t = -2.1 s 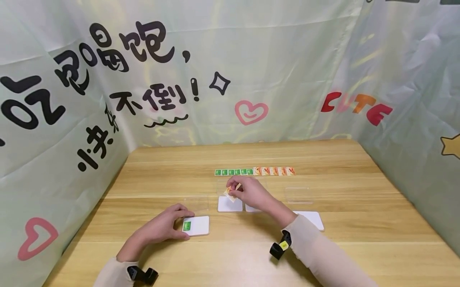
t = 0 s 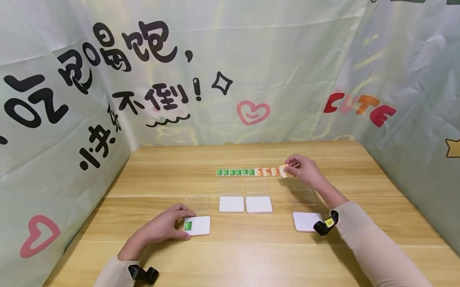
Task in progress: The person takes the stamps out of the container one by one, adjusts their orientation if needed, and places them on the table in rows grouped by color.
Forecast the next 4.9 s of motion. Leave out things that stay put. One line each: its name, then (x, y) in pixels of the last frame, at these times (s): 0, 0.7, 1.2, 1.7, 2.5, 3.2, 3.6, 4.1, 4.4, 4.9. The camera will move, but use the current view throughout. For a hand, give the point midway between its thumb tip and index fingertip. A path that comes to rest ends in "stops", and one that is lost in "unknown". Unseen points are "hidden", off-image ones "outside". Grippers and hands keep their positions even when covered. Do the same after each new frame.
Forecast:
orange and white stamp: (285, 171) (296, 168) (301, 168) (302, 170) stops
right hand: (290, 168) (301, 164) (306, 164) (307, 167) (307, 168) (306, 169) (306, 169) (306, 168) (303, 167) (294, 168)

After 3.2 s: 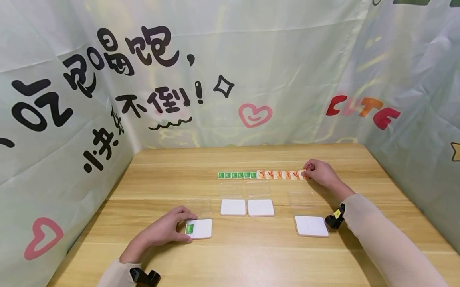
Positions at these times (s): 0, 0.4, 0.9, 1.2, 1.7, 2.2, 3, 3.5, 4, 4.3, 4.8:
right hand: (308, 172) (308, 172) (308, 171) (305, 170) (296, 170) (282, 175) (261, 190) (247, 200) (234, 211) (224, 217) (214, 220)

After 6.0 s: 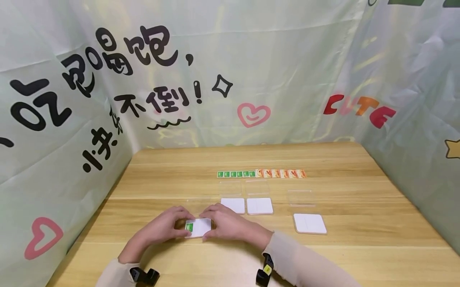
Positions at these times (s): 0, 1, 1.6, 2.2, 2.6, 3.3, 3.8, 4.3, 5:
green stamp: (189, 227) (188, 227) (189, 228) (188, 226) (189, 223) (189, 213) (193, 204) (195, 194) (197, 183)
left hand: (196, 229) (195, 230) (195, 230) (195, 228) (195, 225) (196, 212) (199, 203) (201, 192) (202, 180)

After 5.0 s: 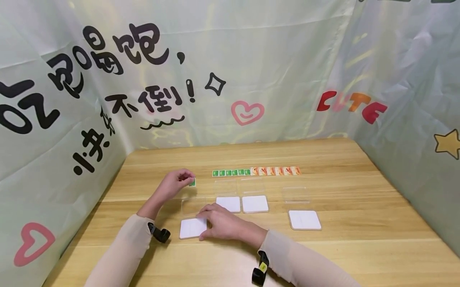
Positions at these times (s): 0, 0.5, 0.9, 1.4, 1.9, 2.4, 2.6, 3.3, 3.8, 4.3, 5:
green stamp: (192, 183) (196, 179) (199, 175) (204, 173) (207, 172) stops
left hand: (197, 180) (202, 176) (205, 173) (209, 170) (212, 169) stops

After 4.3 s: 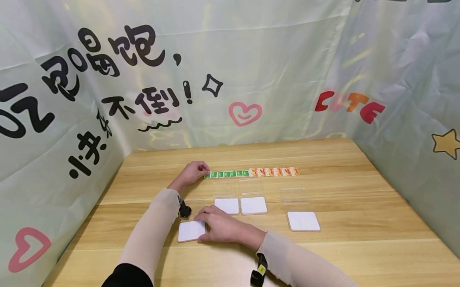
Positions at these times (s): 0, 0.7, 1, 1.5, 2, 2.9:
left hand: (212, 173) (211, 172) (210, 171) (208, 172) (208, 175) (204, 178)
right hand: (199, 232) (199, 232) (199, 232) (199, 228) (206, 217) (234, 198)

